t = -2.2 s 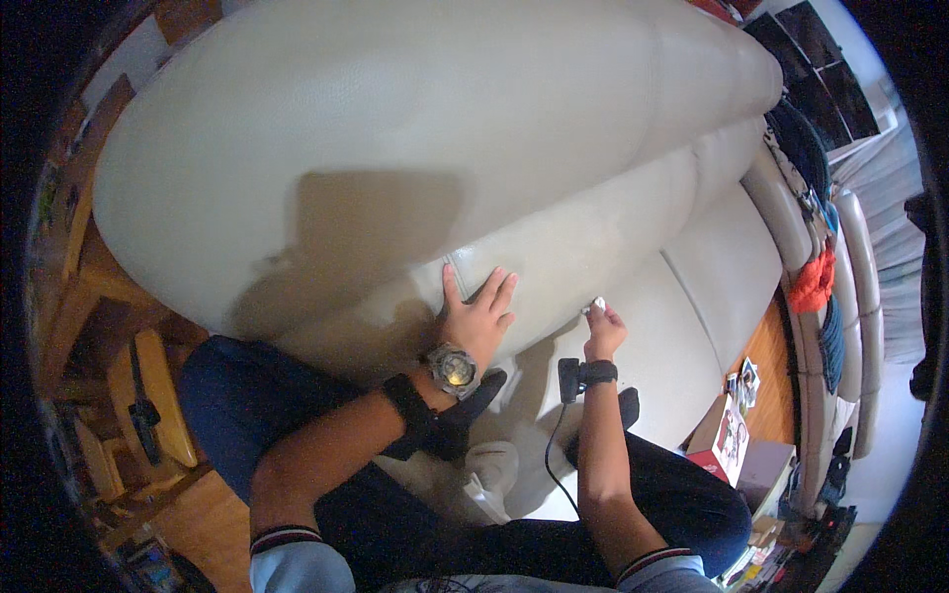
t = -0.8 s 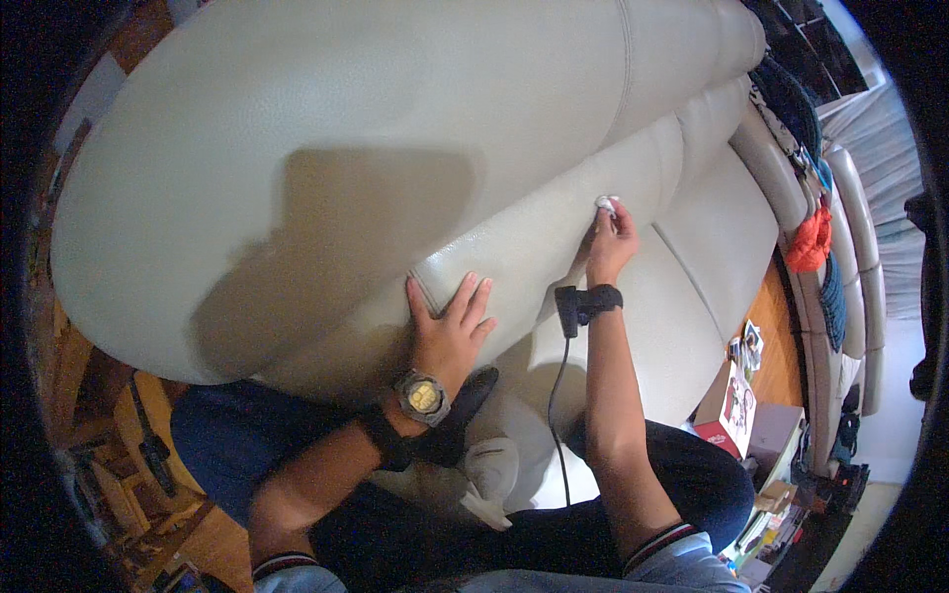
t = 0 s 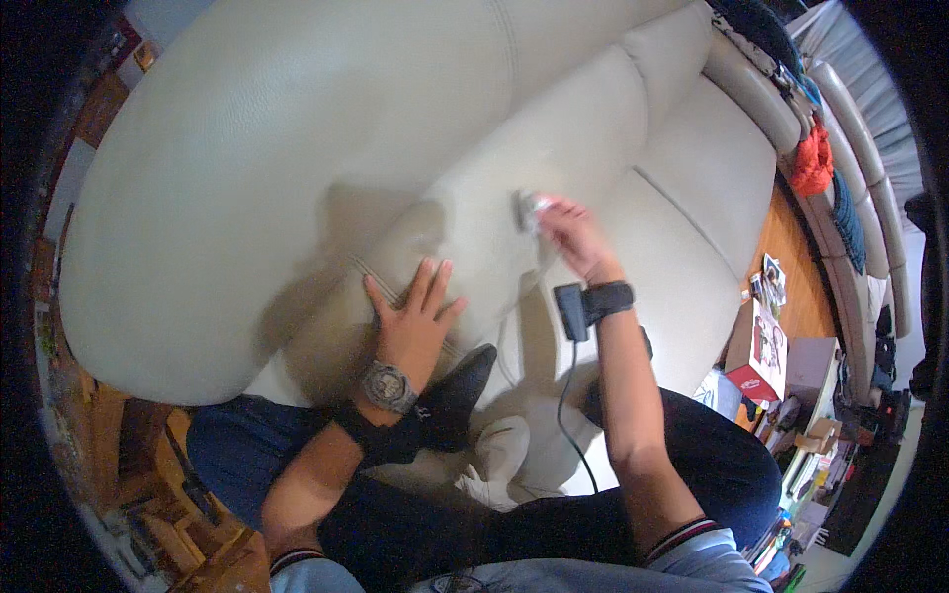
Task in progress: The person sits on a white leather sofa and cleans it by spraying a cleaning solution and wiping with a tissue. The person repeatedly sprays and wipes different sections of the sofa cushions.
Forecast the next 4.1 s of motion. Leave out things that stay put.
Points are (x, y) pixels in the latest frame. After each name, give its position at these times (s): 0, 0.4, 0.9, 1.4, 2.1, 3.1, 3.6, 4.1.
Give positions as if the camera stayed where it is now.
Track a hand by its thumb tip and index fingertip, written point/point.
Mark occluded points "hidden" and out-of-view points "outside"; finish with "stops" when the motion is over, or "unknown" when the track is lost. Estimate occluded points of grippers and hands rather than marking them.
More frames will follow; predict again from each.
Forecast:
crumpled white tissue: (532, 206) (578, 139) (448, 244) (597, 143) (466, 262) (465, 209) (430, 220) hidden
left hand: (439, 323)/(459, 299) (447, 328)/(467, 303) (440, 323)/(455, 305) (446, 339)/(460, 321) (454, 324)/(463, 313) (409, 299)/(424, 263) (405, 309)/(420, 271) (410, 317)/(429, 278)
right hand: (543, 216)/(538, 201) (575, 141)/(581, 139) (462, 248)/(454, 232) (594, 145)/(594, 140) (481, 271)/(471, 260) (471, 220)/(476, 207) (439, 227)/(436, 213) (521, 140)/(524, 138)

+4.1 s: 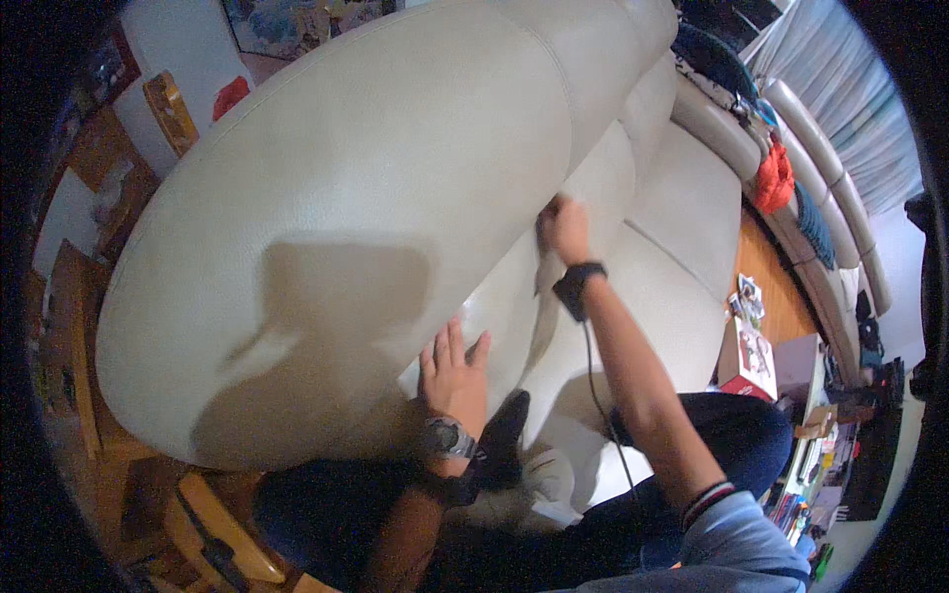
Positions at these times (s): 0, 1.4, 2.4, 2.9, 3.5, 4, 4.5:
crumpled white tissue: hidden hidden hidden hidden (481, 297) (475, 306) (468, 316)
left hand: (471, 369)/(484, 334) (481, 376)/(496, 352) (489, 381)/(498, 369) (484, 396)/(491, 385) (497, 386)/(492, 383) (500, 392)/(497, 390) (494, 387)/(494, 381)
right hand: (543, 209)/(544, 207) (537, 198)/(540, 195) (538, 212)/(537, 207) (514, 242)/(516, 229) (485, 305)/(483, 290) (552, 201)/(550, 196) (481, 324)/(474, 312)

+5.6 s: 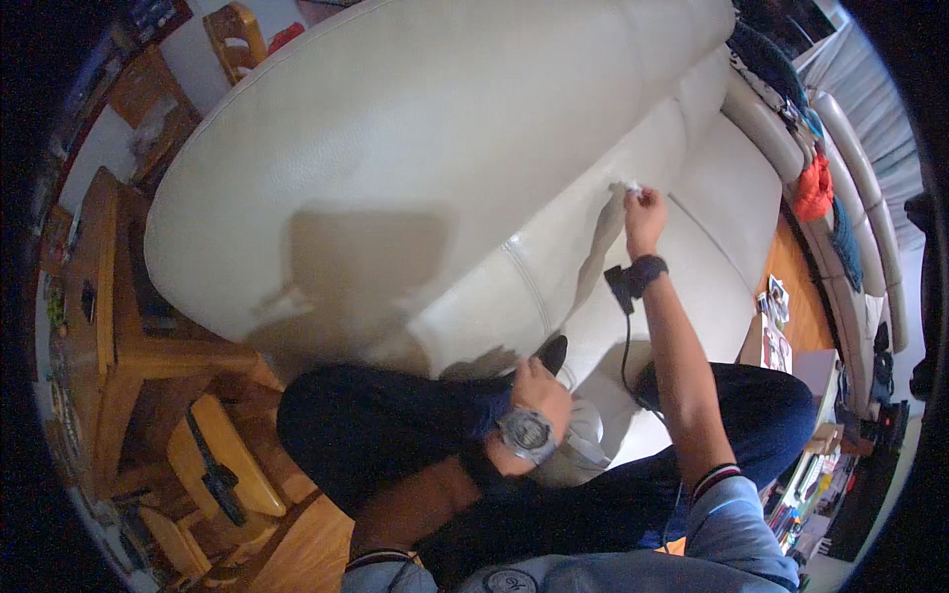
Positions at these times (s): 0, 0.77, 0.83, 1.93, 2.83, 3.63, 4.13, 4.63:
crumpled white tissue: (633, 188) (580, 206) (575, 214) (604, 356) (615, 374) (619, 364) (627, 373) (628, 367)
left hand: (552, 398)/(546, 390) (551, 402)/(546, 396) (547, 395)/(542, 392) (591, 365)/(594, 345) (603, 378)/(598, 369) (610, 379)/(606, 354) (624, 383)/(626, 365) (611, 372)/(615, 363)
right hand: (631, 190)/(635, 189) (588, 210)/(591, 201) (581, 223)/(583, 215) (620, 379)/(604, 353) (620, 369)/(628, 361) (638, 351)/(626, 337) (643, 361)/(627, 348) (646, 353)/(631, 340)

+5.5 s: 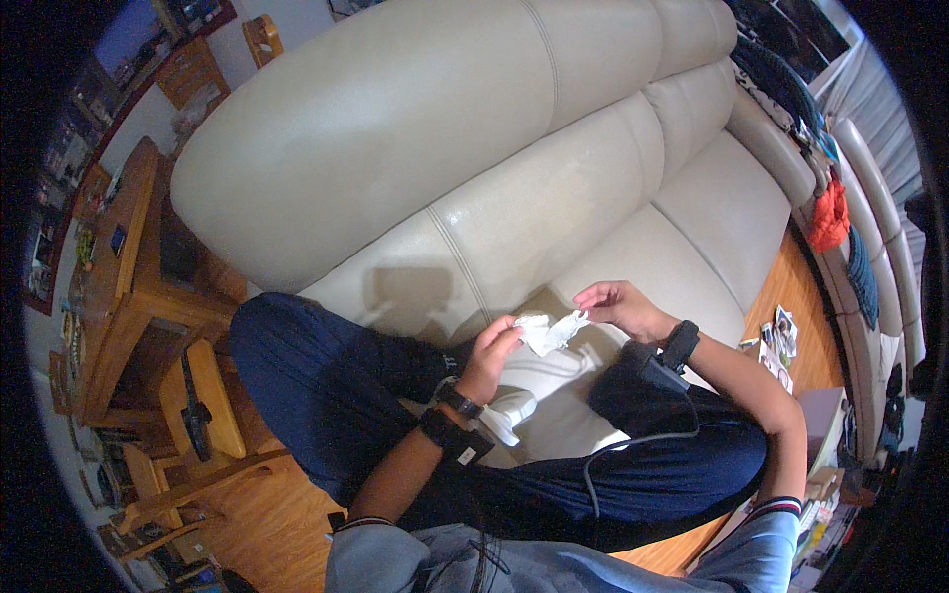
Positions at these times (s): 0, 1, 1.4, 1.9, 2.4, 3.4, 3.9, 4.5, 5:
crumpled white tissue: (550, 331) (550, 318) (562, 326) (544, 314) (402, 223) (437, 249) (167, 299) (274, 306) (347, 275)
white spray bottle: (509, 412) (509, 412) (509, 412) (509, 412) (509, 412) (509, 412) (494, 360) (852, 308) (603, 246)
left hand: (515, 328)/(526, 329) (504, 323)/(516, 312) (525, 332)/(537, 325) (498, 311)/(506, 304) (393, 221)/(383, 205) (423, 257)/(430, 252) (166, 324)/(159, 312) (254, 307)/(254, 298) (331, 259)/(333, 251)
right hand: (587, 317)/(576, 302) (602, 319)/(594, 310) (607, 320)/(599, 312) (608, 317)/(601, 312) (603, 349)/(597, 350) (592, 377)/(574, 344) (499, 356)/(499, 327) (930, 290)/(912, 244) (629, 201)/(608, 172)

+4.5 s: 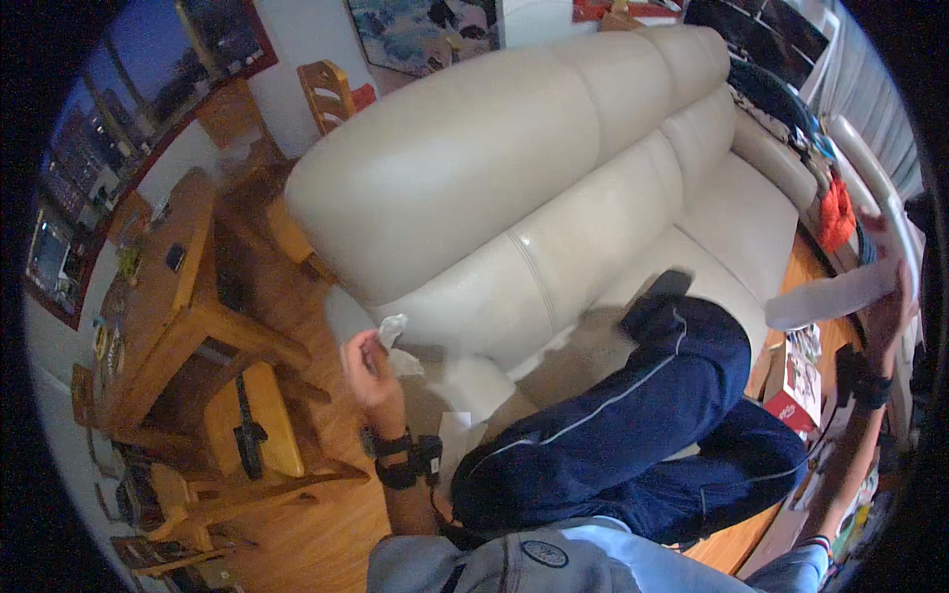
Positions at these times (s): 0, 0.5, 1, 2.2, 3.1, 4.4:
crumpled white tissue: (396, 344) (445, 317) (444, 310) (441, 317) (542, 362) (514, 293)
white spray bottle: (841, 291) (665, 272) (581, 316) (598, 314) (638, 317) (615, 322)
left hand: (376, 345)/(375, 338) (430, 304)/(431, 297) (430, 327)/(432, 316) (434, 328)/(431, 315) (546, 384)/(543, 383) (503, 298)/(515, 290)
right hand: (898, 259)/(882, 229) (681, 247)/(663, 226) (566, 327)/(554, 303) (564, 327)/(558, 319) (634, 304)/(650, 292) (536, 342)/(531, 340)

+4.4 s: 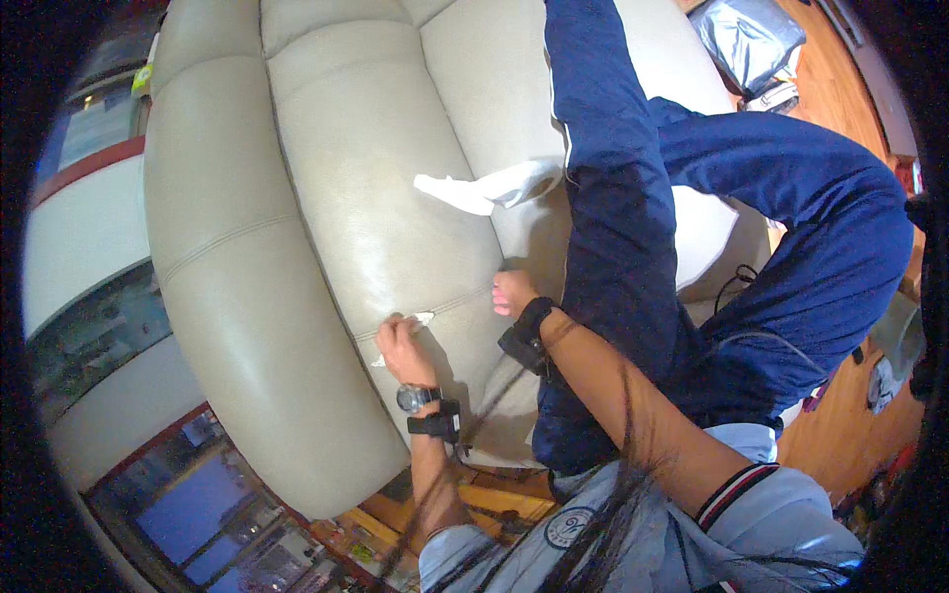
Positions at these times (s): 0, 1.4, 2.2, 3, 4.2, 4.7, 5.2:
crumpled white tissue: (417, 320) (418, 332) (414, 350) (491, 287) hidden (402, 329) (409, 339)
left hand: (418, 335)/(414, 319) (409, 362)/(414, 337) (453, 338)/(453, 331) (488, 311)/(488, 301) (508, 301)/(508, 295) (396, 347)/(398, 336) (401, 340)/(401, 328)
right hand: (494, 274)/(489, 280) (489, 276)/(490, 285) (496, 273)/(497, 280) (512, 252)/(510, 263) (509, 237)/(504, 246) (502, 252)/(499, 257) (489, 276)/(488, 280)

